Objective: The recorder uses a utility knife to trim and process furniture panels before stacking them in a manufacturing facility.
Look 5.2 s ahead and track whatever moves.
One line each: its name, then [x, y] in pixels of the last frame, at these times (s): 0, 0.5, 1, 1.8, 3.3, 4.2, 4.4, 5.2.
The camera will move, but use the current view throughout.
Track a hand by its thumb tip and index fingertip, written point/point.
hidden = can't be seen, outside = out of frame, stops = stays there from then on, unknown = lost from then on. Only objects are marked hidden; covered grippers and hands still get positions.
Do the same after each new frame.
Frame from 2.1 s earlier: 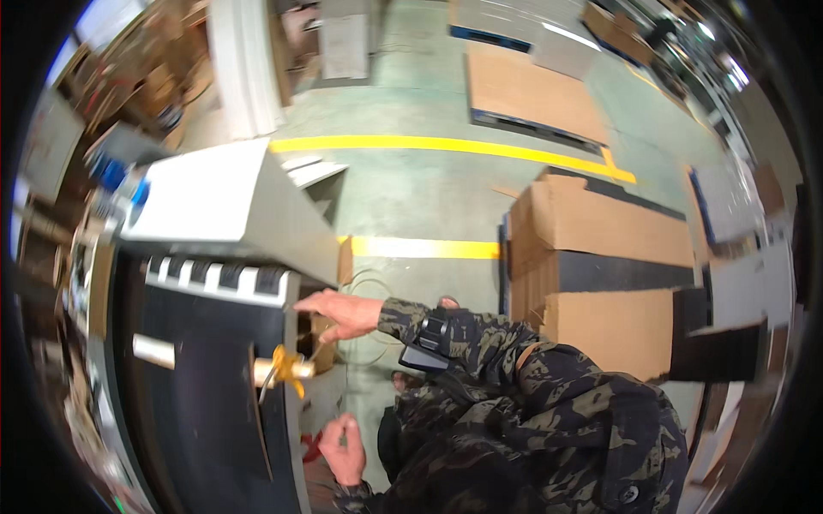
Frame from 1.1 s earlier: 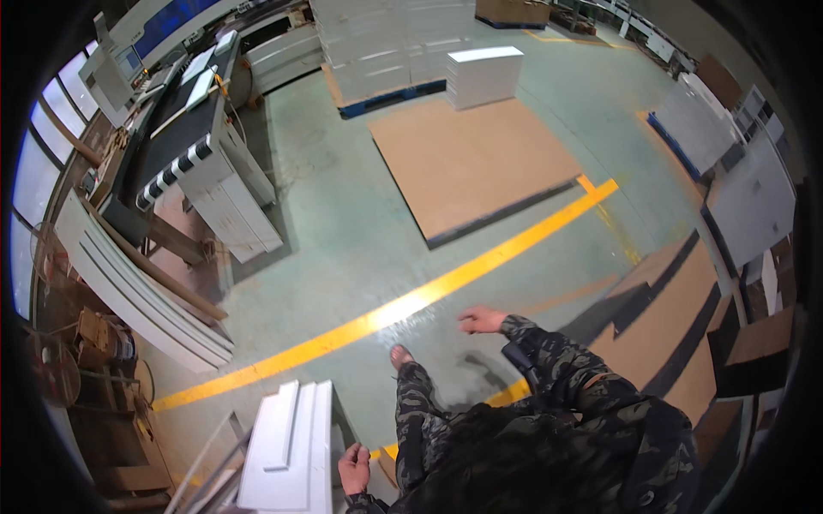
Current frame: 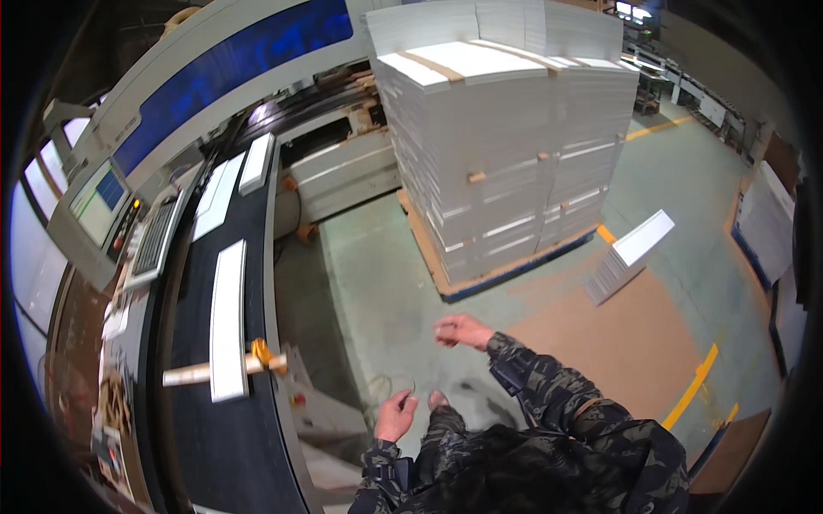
white grooved panel with drilled holes: [210, 191] [210, 191] [210, 191] [215, 177] [244, 323] [217, 212] stops
white grooved panel: [256, 159] [256, 159] [256, 159] [256, 159] [261, 168] [230, 154] [227, 158] [215, 185]
left hand: [415, 398]/[410, 392] [371, 220]/[371, 220] [274, 156]/[270, 156] [222, 194]/[207, 203] [262, 326]/[227, 343] [248, 179]/[239, 184] [243, 177]/[235, 181] [243, 185]/[237, 186]
right hand: [439, 329]/[438, 333] [377, 227]/[377, 234] [306, 170]/[306, 178] [280, 157]/[282, 163] [270, 156]/[277, 158] [241, 146]/[242, 149] [236, 154]/[237, 157] [220, 192]/[226, 192]

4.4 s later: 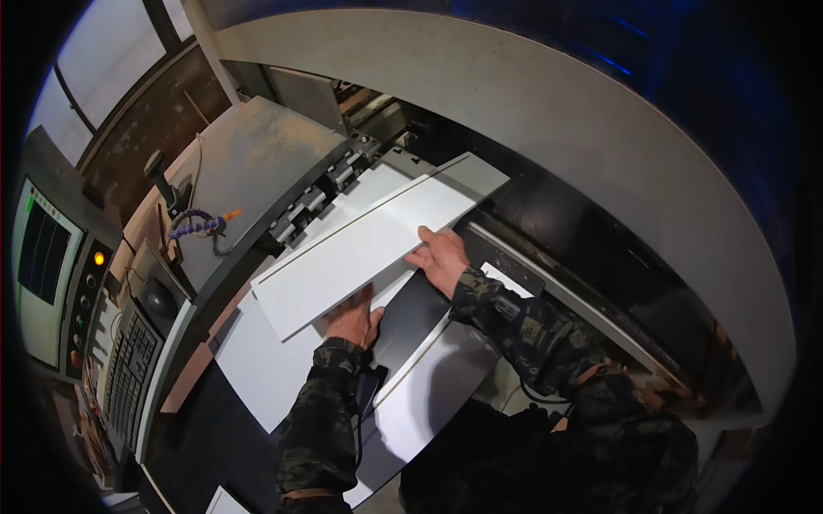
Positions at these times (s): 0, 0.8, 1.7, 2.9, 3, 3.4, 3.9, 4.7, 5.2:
white grooved panel with drilled holes: [226, 502] [226, 502] [226, 502] [225, 508] outside outside stops
white grooved panel: [379, 242] [324, 244] [331, 240] [324, 315] stops
left hand: [384, 312]/[367, 284] [374, 314]/[366, 293] [378, 310]/[365, 293] outside outside outside outside outside outside
right hand: [421, 225]/[420, 227] [334, 253]/[344, 264] [354, 252]/[351, 248] [246, 489]/[260, 487] [244, 487]/[260, 484] [244, 512]/[257, 505] outside/[234, 506] outside outside

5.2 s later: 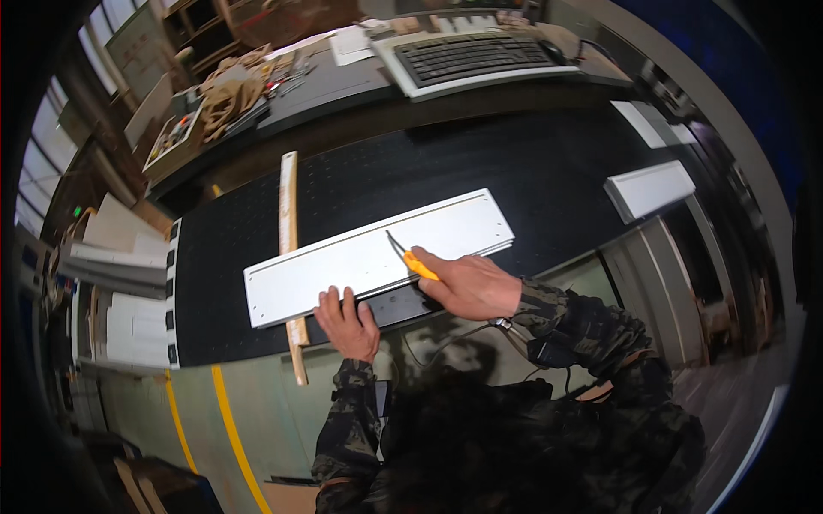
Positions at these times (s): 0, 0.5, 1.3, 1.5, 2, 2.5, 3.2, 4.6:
yellow air blow gun: [418, 265] [526, 227] [583, 271] [536, 302] [300, 336] [297, 362] [216, 400] hidden
left hand: [361, 306]/[348, 289] [361, 306]/[347, 288] [361, 308]/[346, 290] [362, 308]/[347, 289] [350, 353]/[325, 329] [357, 497]/[360, 498] [272, 508]/[282, 511] [129, 447]/[131, 447]
right hand: [428, 284]/[424, 249] [527, 239]/[525, 215] [573, 297]/[575, 268] [546, 320]/[540, 286] [326, 354]/[300, 327] [337, 348]/[329, 330] [195, 400]/[209, 408] [89, 409]/[91, 409]

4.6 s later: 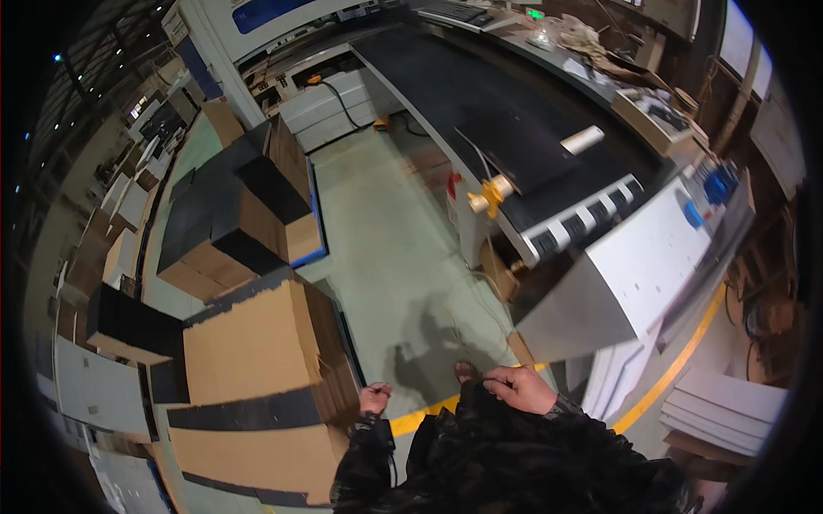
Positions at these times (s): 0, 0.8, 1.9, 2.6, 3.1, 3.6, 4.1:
dark gray rectangular panel: [266, 154] [266, 154] [261, 168] [265, 168] [270, 161] [260, 102] [298, 80]
left hand: [390, 385]/[391, 385] [312, 180]/[324, 184] [266, 157]/[275, 157] [274, 163]/[280, 163] [269, 157]/[272, 160] [271, 98]/[265, 100] [286, 75]/[287, 72]
right hand: [490, 386]/[487, 379] [368, 164]/[369, 168] [337, 103]/[342, 108] [338, 97]/[341, 101] [343, 95]/[345, 99] [339, 87]/[342, 91] [344, 82]/[347, 86]

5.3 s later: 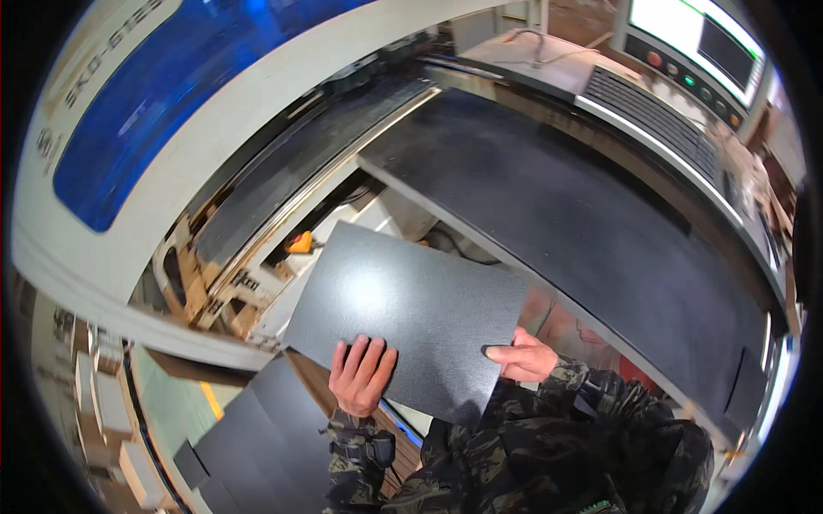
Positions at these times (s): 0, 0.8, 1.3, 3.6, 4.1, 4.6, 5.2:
dark gray rectangular panel: [409, 321] [472, 283] [436, 241] hidden hidden hidden [427, 211]
left hand: [380, 362]/[385, 352] [423, 300]/[443, 296] [410, 253]/[420, 253] unknown
right hand: [497, 349]/[472, 336] [518, 337]/[511, 325] [578, 291]/[579, 302] unknown

